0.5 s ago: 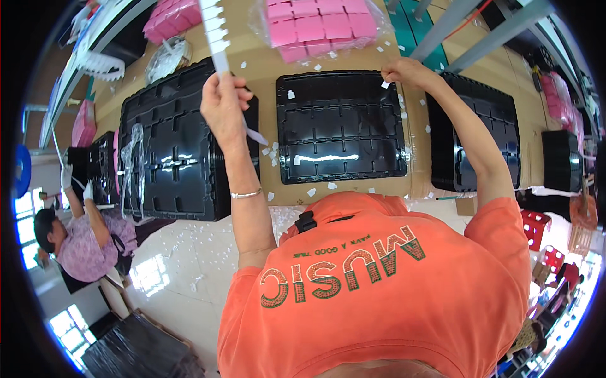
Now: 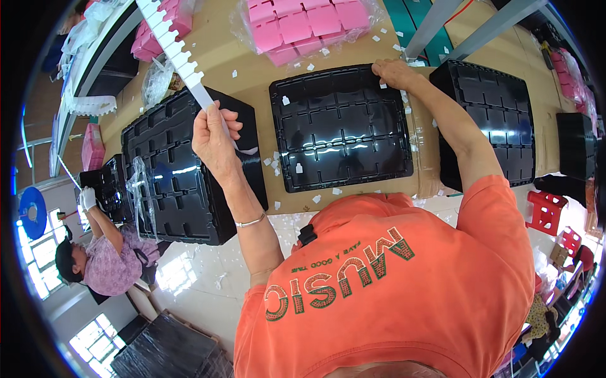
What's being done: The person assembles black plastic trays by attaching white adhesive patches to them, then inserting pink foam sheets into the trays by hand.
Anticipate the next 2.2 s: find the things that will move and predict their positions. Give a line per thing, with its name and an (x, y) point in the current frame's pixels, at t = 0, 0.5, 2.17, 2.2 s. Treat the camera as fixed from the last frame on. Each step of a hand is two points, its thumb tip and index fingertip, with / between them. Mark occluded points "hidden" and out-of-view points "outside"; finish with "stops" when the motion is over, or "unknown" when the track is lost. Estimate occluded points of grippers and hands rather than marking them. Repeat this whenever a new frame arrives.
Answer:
white adhesive patch strip: (185, 66) (199, 55) hidden hidden
left hand: (214, 105)/(221, 102) (225, 101)/(233, 100) (302, 163)/(294, 158) (302, 163)/(294, 159)
right hand: (380, 78)/(380, 74) (209, 70)/(221, 71) (400, 150)/(405, 142) (399, 149)/(405, 142)

